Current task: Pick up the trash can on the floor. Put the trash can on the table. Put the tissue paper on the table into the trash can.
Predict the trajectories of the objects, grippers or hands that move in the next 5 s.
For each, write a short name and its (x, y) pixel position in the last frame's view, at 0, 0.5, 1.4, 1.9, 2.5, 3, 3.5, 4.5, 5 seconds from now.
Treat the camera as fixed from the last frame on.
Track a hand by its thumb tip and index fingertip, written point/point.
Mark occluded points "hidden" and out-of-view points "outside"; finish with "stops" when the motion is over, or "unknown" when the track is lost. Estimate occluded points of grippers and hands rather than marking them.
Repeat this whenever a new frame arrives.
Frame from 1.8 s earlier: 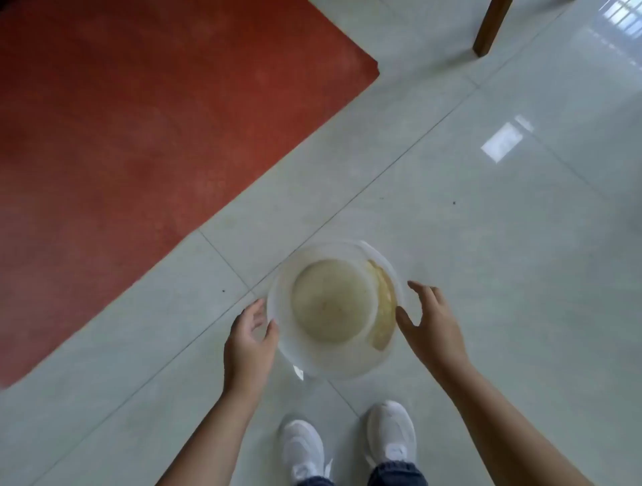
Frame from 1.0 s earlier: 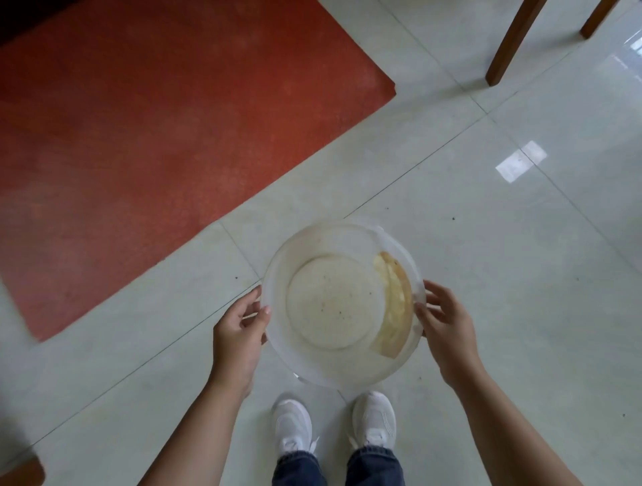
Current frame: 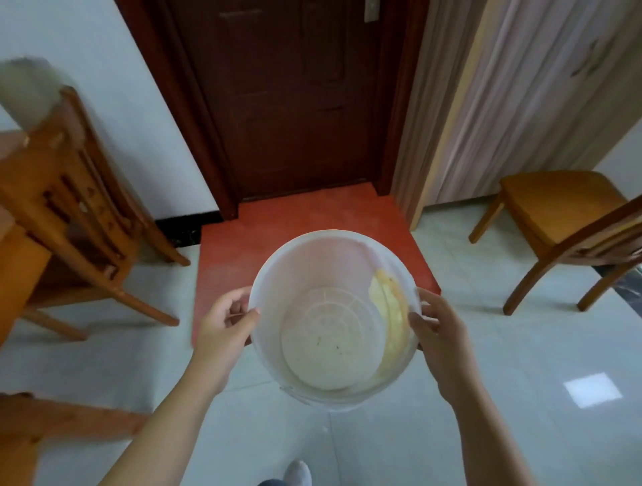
translucent plastic bucket: (334, 319) (251, 284) outside outside outside outside outside outside outside
left hand: (258, 308)/(259, 288) (131, 296)/(129, 275) outside outside outside outside outside outside outside
right hand: (409, 315)/(406, 292) (352, 235)/(343, 206) outside outside outside outside outside outside outside

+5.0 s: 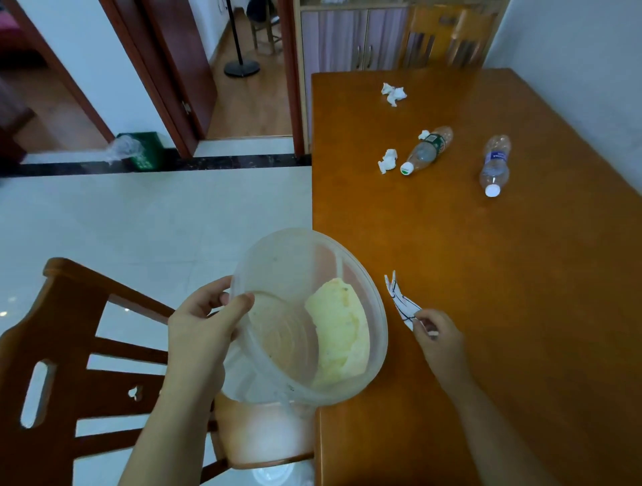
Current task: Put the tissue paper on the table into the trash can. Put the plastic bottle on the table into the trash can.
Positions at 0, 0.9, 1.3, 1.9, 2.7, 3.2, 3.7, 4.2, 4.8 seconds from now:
translucent plastic bucket: (305, 317) (288, 376) outside outside hidden outside outside outside (9, 132)
white grid-patterned tissue: (405, 304) (271, 415) outside outside hidden outside outside outside (0, 147)
left hand: (250, 293)/(245, 276) (226, 353)/(216, 329) outside unknown
right hand: (415, 321)/(410, 318) (300, 368)/(292, 345) (304, 483)/(288, 433) outside outside outside outside outside (66, 130)/(71, 115)

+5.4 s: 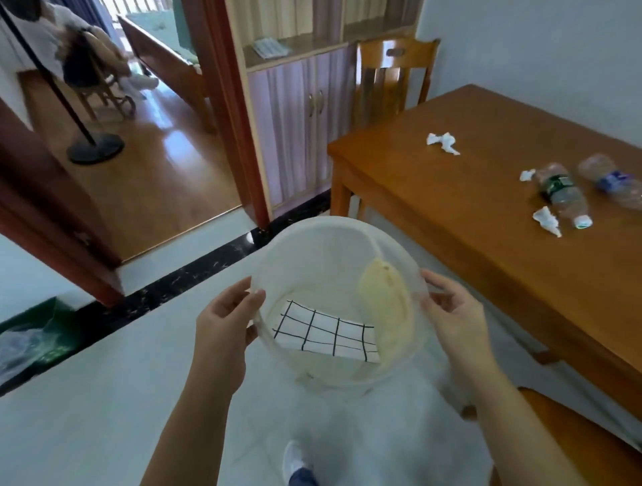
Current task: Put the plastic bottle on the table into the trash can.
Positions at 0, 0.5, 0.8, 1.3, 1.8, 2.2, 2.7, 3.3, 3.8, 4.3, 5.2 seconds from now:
translucent plastic bucket: (337, 303) (426, 199) (483, 151) (502, 117) (524, 87) (538, 95) (540, 98) (558, 92) (563, 100) (568, 96) hidden
white grid-patterned tissue: (324, 333) (404, 216) (460, 166) (482, 125) (508, 95) (525, 102) (526, 104) (541, 98) (543, 107) (553, 103) hidden
green-label plastic bottle: (562, 192) (562, 192) (562, 192) (562, 192) (562, 192) (557, 194) (565, 194) (600, 135) (539, 156) (561, 120) hidden
left hand: (260, 292)/(258, 278) (381, 167)/(387, 160) (442, 121)/(449, 111) (480, 83)/(489, 74) (508, 69)/(515, 59) (518, 75)/(527, 64) (516, 76)/(523, 65) (536, 77)/(549, 61) (547, 84)/(555, 66) (549, 79)/(559, 67) unknown
right hand: (417, 291)/(419, 269) (490, 218)/(498, 202) (541, 168)/(548, 155) (549, 142)/(559, 132) (570, 163)/(581, 159) (565, 196)/(583, 195) (560, 195)/(585, 197) (601, 144)/(635, 118) (553, 151)/(572, 134) (599, 134)/(617, 133) unknown

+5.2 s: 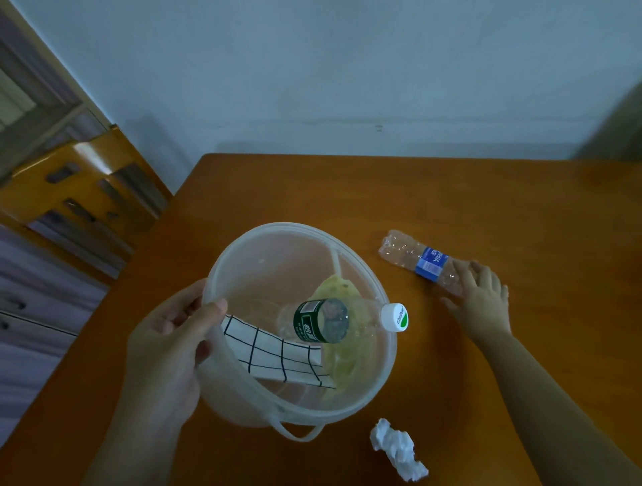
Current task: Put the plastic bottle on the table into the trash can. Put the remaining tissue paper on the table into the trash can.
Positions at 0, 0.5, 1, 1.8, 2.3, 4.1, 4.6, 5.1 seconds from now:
translucent plastic bucket: hidden hidden (246, 395) outside outside hidden outside outside
white grid-patterned tissue: hidden hidden (222, 441) outside outside hidden outside outside
green-label plastic bottle: hidden hidden (278, 386) outside outside hidden outside outside
blue-label plastic bottle: hidden hidden (426, 312) (270, 349) (261, 365) hidden outside outside
crumpled white tissue: (398, 449) (398, 449) (398, 449) (398, 449) (398, 449) (359, 436) outside outside

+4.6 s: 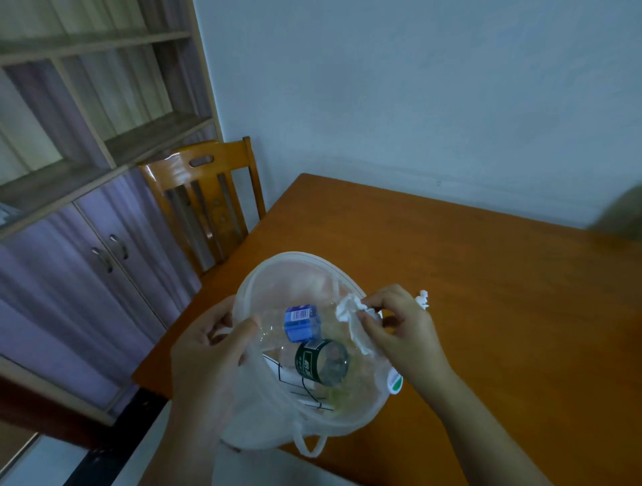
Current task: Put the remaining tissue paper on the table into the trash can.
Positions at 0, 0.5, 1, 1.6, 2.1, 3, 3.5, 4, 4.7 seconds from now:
translucent plastic bucket: (308, 347) (208, 350) (206, 266) (210, 239) (215, 234) (234, 235) (238, 228) (224, 225) (204, 224)
white grid-patterned tissue: (293, 387) (202, 392) (208, 299) (210, 263) (208, 254) (227, 260) (231, 252) (219, 251) (200, 247)
green-label plastic bottle: (323, 361) (225, 359) (221, 273) (221, 246) (224, 240) (241, 243) (244, 236) (232, 233) (214, 230)
blue-label plastic bottle: (304, 323) (205, 324) (206, 250) (212, 226) (217, 221) (237, 220) (239, 213) (225, 212) (204, 212)
crumpled white tissue: (356, 319) (178, 361) (187, 276) (191, 240) (195, 231) (211, 232) (213, 225) (201, 225) (180, 222)
twisted white tissue: hidden (314, 282) (314, 282) (314, 282) (314, 283) (330, 247) (279, 204) (221, 239) (202, 241)
white tissue scrap: hidden (297, 271) (297, 271) (297, 271) (297, 271) (297, 271) (297, 271) (297, 271) (302, 283)
left hand: (257, 319)/(251, 304) (158, 325)/(141, 306) (157, 248)/(150, 230) (177, 221)/(173, 204) (183, 215)/(178, 199) (208, 211)/(206, 195) (215, 206)/(213, 191) (198, 207)/(193, 191) (169, 212)/(165, 191)
right hand: (359, 313)/(358, 313) (258, 326)/(256, 310) (305, 263)/(305, 253) (314, 284)/(319, 275) (316, 298)/(318, 288) (334, 261)/(331, 254) (289, 218)/(283, 208) (291, 229)/(287, 218) (295, 287)/(302, 277)

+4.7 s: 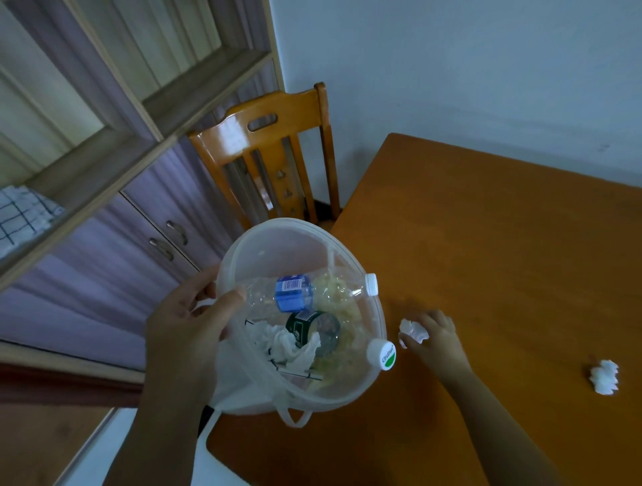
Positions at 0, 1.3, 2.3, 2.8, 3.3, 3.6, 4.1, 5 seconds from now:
translucent plastic bucket: (299, 317) (350, 359) (529, 402) outside outside outside outside outside
white grid-patterned tissue: (299, 374) (348, 427) (500, 467) outside outside outside outside outside
green-label plastic bottle: (317, 332) (367, 380) (536, 430) outside outside outside outside outside
blue-label plastic bottle: (298, 293) (353, 328) (535, 367) outside outside outside outside outside
crumpled white tissue: (264, 338) (319, 373) (476, 397) (638, 393) (611, 362) (611, 341) (617, 354) outside
twisted white tissue: (299, 354) (347, 395) (502, 435) outside (637, 395) (639, 376) outside outside
white tissue scrap: (412, 332) (516, 366) (481, 410) outside (610, 379) (609, 360) (619, 375) outside
small white tissue wad: (604, 377) (604, 377) (604, 377) (604, 377) (604, 377) (603, 375) outside outside
left hand: (240, 287)/(233, 266) (306, 306)/(307, 290) (482, 332)/(490, 295) (607, 323)/outside (579, 305)/(616, 276) (585, 293)/(606, 265) (589, 300)/(630, 274) outside
right hand: (403, 336)/(410, 317) (514, 358)/(523, 365) outside outside (607, 379)/(622, 357) (589, 371)/(604, 356) (639, 393)/outside outside

